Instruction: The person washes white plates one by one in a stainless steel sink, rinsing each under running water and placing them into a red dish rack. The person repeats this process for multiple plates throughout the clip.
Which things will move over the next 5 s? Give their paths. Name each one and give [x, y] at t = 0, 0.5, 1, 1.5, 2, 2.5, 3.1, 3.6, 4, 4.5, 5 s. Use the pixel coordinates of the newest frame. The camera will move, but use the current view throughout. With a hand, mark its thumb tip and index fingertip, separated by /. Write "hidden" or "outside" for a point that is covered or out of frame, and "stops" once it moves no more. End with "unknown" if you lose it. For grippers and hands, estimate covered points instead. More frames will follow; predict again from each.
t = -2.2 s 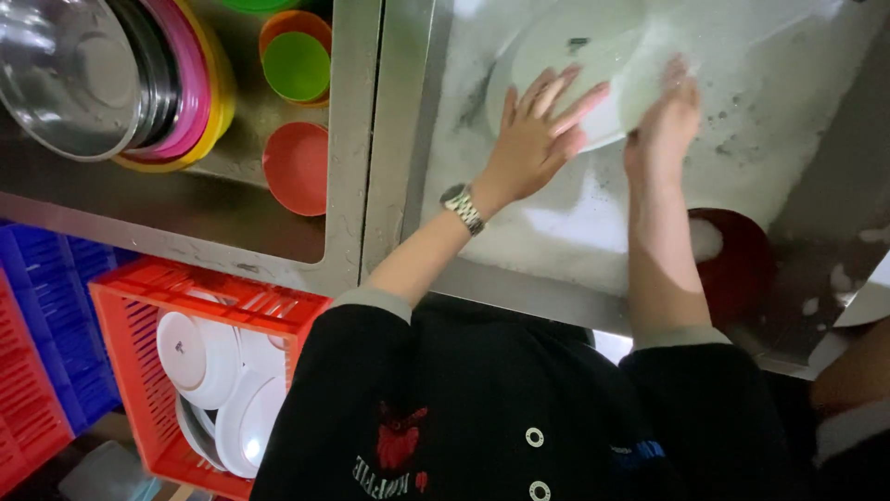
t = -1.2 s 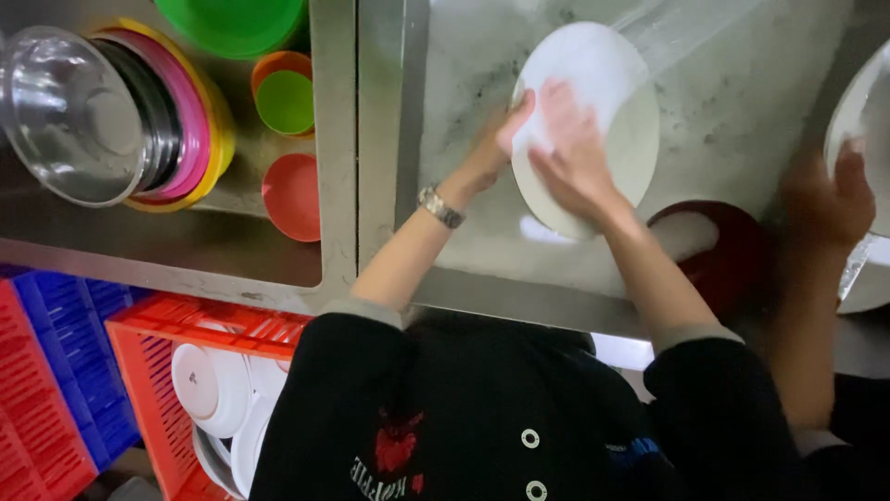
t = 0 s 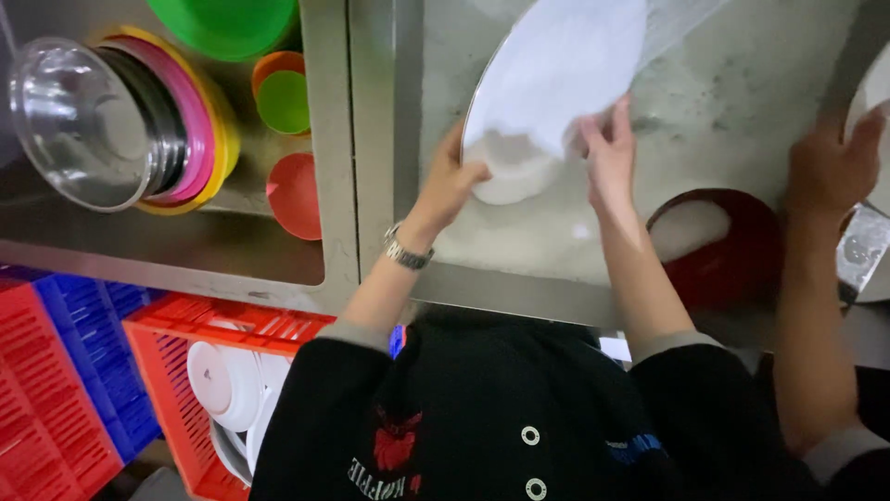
white plate: [553, 86] [531, 115] [562, 167] [256, 373] [257, 472] [268, 454] [264, 470] stops
white plate: hidden hidden hidden hidden hidden hidden hidden [518, 128] [519, 145] [565, 141] [522, 108]
left hand: [487, 171]/[491, 115] [436, 162]/[455, 126] [450, 196]/[473, 181] [243, 409]/[234, 394] [271, 496]/[273, 489] [275, 484]/[285, 474] [263, 343]/[251, 330] [473, 191]/[477, 169] [432, 140]/[439, 122] [459, 111]/[468, 96] [539, 43]/[533, 68]
right hand: [587, 118]/[616, 80] [622, 92]/[613, 80] [673, 161]/[660, 117] [309, 328]/[303, 312] [250, 467]/[247, 452] [281, 437]/[283, 426] [326, 293]/[320, 281] [508, 193]/[505, 181] [498, 203]/[497, 193] [616, 87]/[651, 135] [583, 40]/[580, 76]

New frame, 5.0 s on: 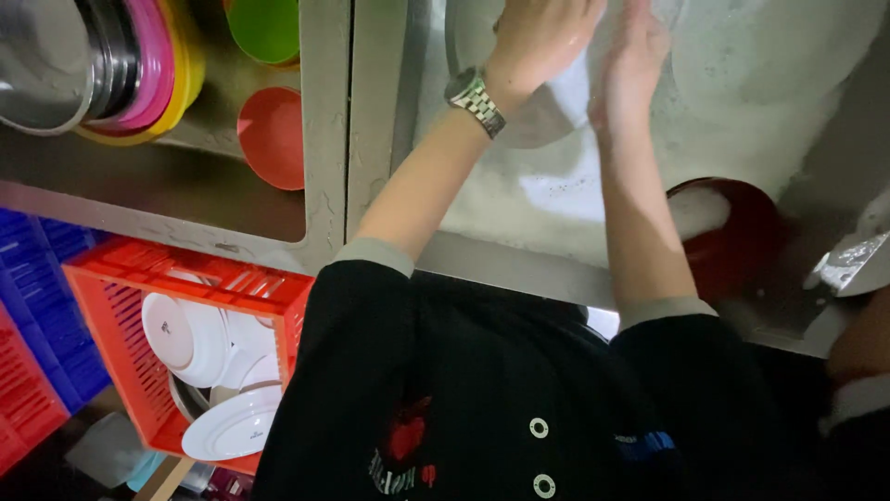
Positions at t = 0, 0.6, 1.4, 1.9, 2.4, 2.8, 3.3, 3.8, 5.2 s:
white plate: [553, 63] [643, 45] [634, 66] [582, 47] [632, 59] [513, 91] [600, 57] [610, 142] [183, 412]
left hand: outside/[577, 14] [526, 27]/outside [583, 35]/[587, 23] [549, 49]/outside [551, 86]/[558, 66] [447, 130]/[457, 75] [514, 85]/[496, 10] [557, 71]/outside [170, 430]/[124, 433]
right hand: outside/[625, 32] [760, 64]/[745, 38] [547, 116]/[580, 45] [669, 11]/outside [635, 124]/[682, 87] [581, 81]/[562, 90] [682, 65]/[660, 8] [681, 240]/[634, 188] [285, 262]/[272, 242]

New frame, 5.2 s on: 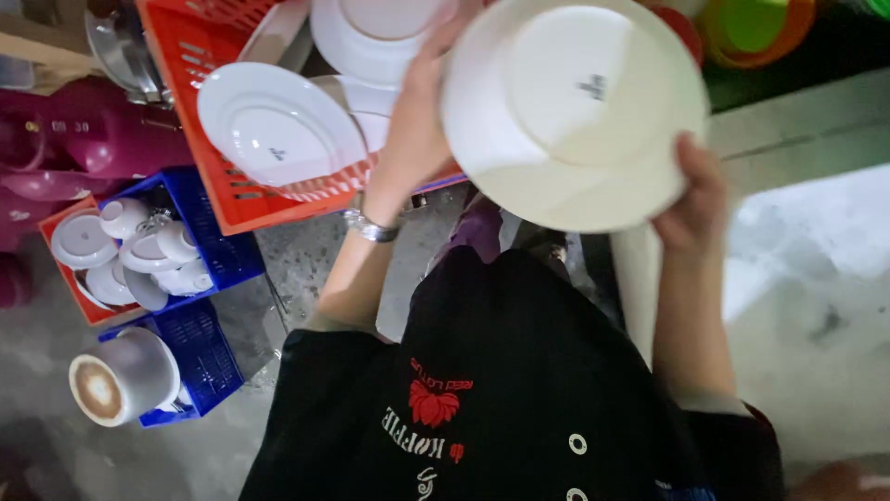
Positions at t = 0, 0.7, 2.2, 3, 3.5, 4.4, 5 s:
white plate: [574, 111] [405, 9] [379, 28] stops
white plate: hidden hidden [780, 273] outside outside outside outside
left hand: [497, 92]/[474, 30] [358, 77]/[362, 99] [767, 235]/[760, 236] outside outside outside [838, 256]/[857, 274]
right hand: [688, 145]/[662, 116] [453, 28]/[457, 33] [650, 269]/[655, 273] outside outside outside outside

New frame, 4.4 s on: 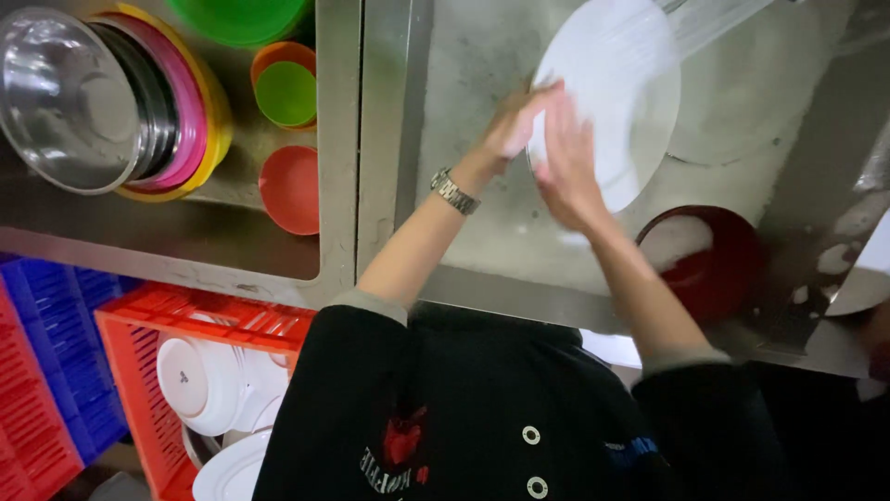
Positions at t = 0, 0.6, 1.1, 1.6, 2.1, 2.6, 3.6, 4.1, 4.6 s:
white plate: [606, 100] [586, 67] [573, 129] [556, 94] [584, 180] [271, 341] [242, 397] stops
left hand: [559, 93]/[568, 98] [495, 118]/[532, 91] [530, 150]/[545, 121] [476, 141]/[506, 94] [482, 201]/[503, 153] [229, 425]/[211, 399] [220, 466]/[217, 450] [367, 264]/[360, 242] [507, 167]/[481, 133]
right hand: [543, 160]/[561, 102] [630, 88]/[648, 64] [623, 173]/[634, 146] [658, 83]/[655, 76] [673, 199]/[656, 170] [305, 325]/[286, 286] [274, 386]/[275, 357] [422, 226]/[415, 205] [508, 220]/[527, 192]

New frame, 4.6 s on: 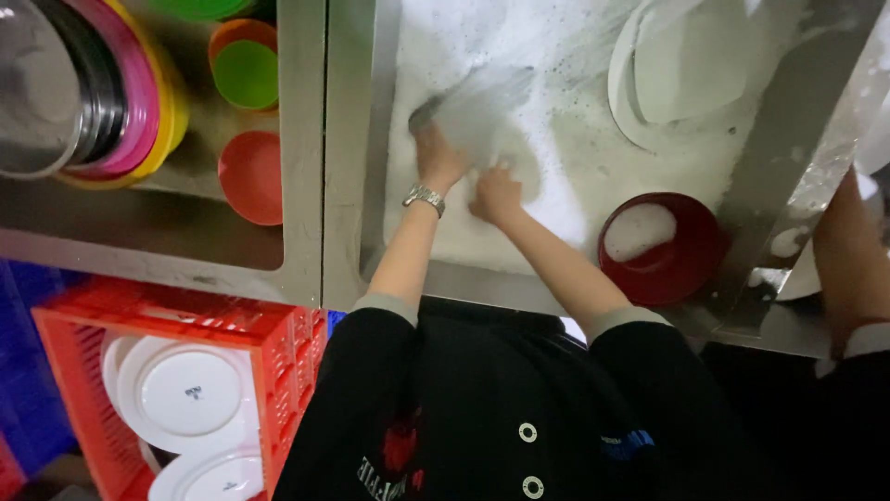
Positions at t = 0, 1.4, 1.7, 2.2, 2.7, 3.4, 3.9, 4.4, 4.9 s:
white plate: [480, 128] [527, 131] [470, 51] [579, 113] [555, 64] [567, 97] [530, 94] [554, 80] [440, 179]
left hand: [464, 143]/[437, 107] [483, 12]/outside [531, 10]/outside [485, 66]/[494, 35] [529, 132]/[539, 84] [528, 115]/[523, 104] [504, 118]/[506, 82] [507, 126]/[503, 92] [349, 264]/[334, 263]
right hand: [468, 201]/[487, 173] [598, 69]/[588, 110] [542, 5]/[534, 45] [678, 74]/[669, 93] [640, 53]/[610, 54] [527, 172]/[536, 131] [583, 22]/outside [581, 127]/[592, 115] [483, 169]/[461, 140]

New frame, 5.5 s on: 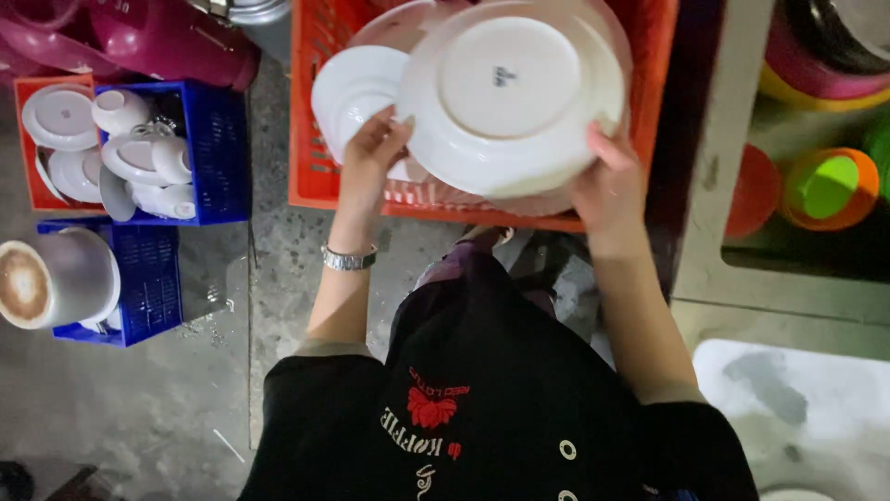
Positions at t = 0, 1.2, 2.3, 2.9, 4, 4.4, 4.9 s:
white plate: [509, 95] [534, 128] stops
white plate: hidden hidden [742, 403] [828, 447] [805, 486] outside outside
left hand: [406, 124]/[406, 108] [833, 288]/[854, 288] [737, 373]/[716, 361] [849, 413]/[837, 379] outside outside outside/[883, 423]
right hand: [589, 133]/[593, 95] [817, 296]/[826, 287] [684, 398]/[680, 394] [875, 477]/[845, 488] outside outside outside

